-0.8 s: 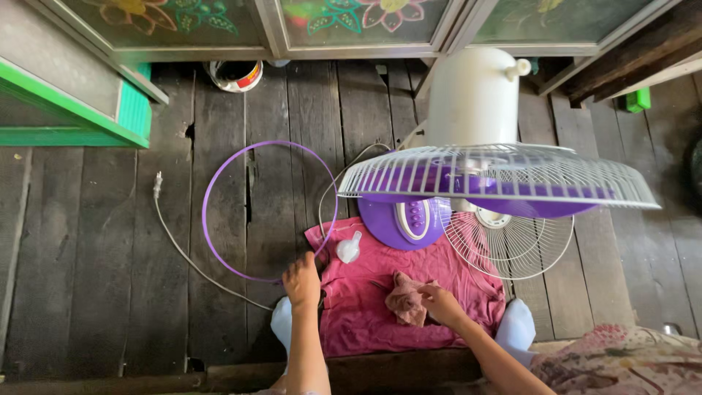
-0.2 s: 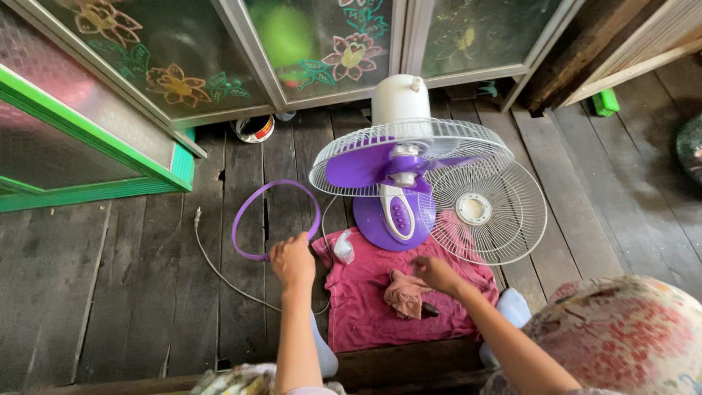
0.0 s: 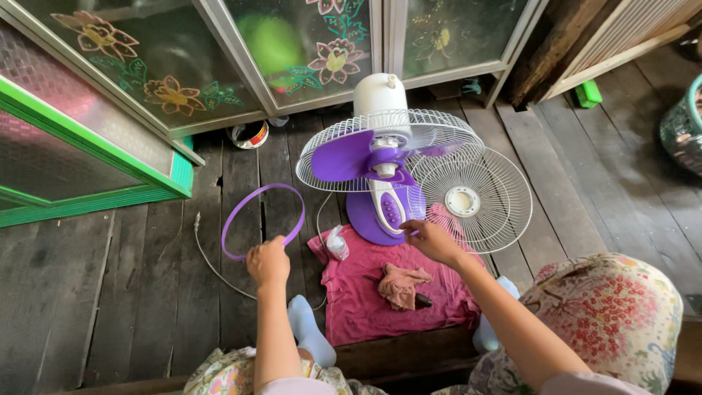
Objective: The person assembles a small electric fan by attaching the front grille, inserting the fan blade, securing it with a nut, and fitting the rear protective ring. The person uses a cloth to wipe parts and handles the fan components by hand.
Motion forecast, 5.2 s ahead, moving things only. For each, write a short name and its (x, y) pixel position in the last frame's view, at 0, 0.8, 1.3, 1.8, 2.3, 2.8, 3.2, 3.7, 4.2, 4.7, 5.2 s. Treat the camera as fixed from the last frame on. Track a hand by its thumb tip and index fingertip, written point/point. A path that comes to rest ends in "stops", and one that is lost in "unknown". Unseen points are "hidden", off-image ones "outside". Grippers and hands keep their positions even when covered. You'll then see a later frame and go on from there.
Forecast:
purple plastic fan ring: (263, 222) (262, 225) (273, 212) (238, 233) (376, 220) (403, 190) (401, 168) (393, 161) (389, 163) (386, 157) (384, 158)
left hand: (279, 246)/(283, 244) (277, 253)/(280, 248) (271, 231)/(271, 225) (209, 275)/(207, 255) (331, 259)/(338, 236) (351, 179)/(350, 151) (326, 164)/(318, 141) (292, 157)/(292, 144) stops
right hand: (407, 238)/(403, 230) (415, 262)/(409, 253) (407, 257)/(401, 248) (385, 245)/(374, 229) (421, 205)/(420, 186) (479, 168)/(478, 166) (492, 153)/(487, 160) (490, 145)/(492, 146) (479, 149)/(484, 151) (474, 147)/(482, 148) (467, 158)/(473, 153)

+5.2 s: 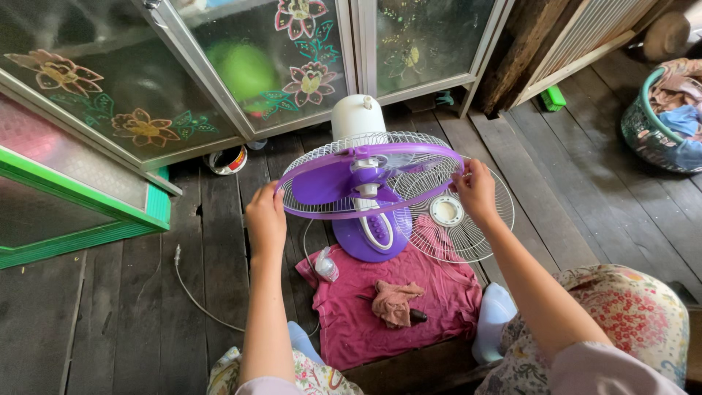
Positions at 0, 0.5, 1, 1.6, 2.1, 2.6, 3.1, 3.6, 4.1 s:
purple plastic fan ring: (371, 181) (373, 185) (373, 189) (385, 191) (392, 187) (395, 187) (398, 186) (386, 179) (375, 177)
left hand: (280, 189)/(278, 182) (286, 190)/(281, 181) (292, 198)/(287, 198) (294, 198)/(291, 199) (298, 198)/(295, 201) (299, 201)/(296, 201) (299, 205)/(297, 204) (298, 206)/(295, 200) (287, 202)/(284, 192)
right hand: (454, 175)/(459, 170) (437, 186)/(436, 187) (414, 199)/(414, 197) (375, 216)/(377, 210) (374, 214)/(375, 208) (359, 219)/(362, 213) (357, 215)/(357, 210) (406, 201)/(405, 198) (460, 155)/(462, 154)

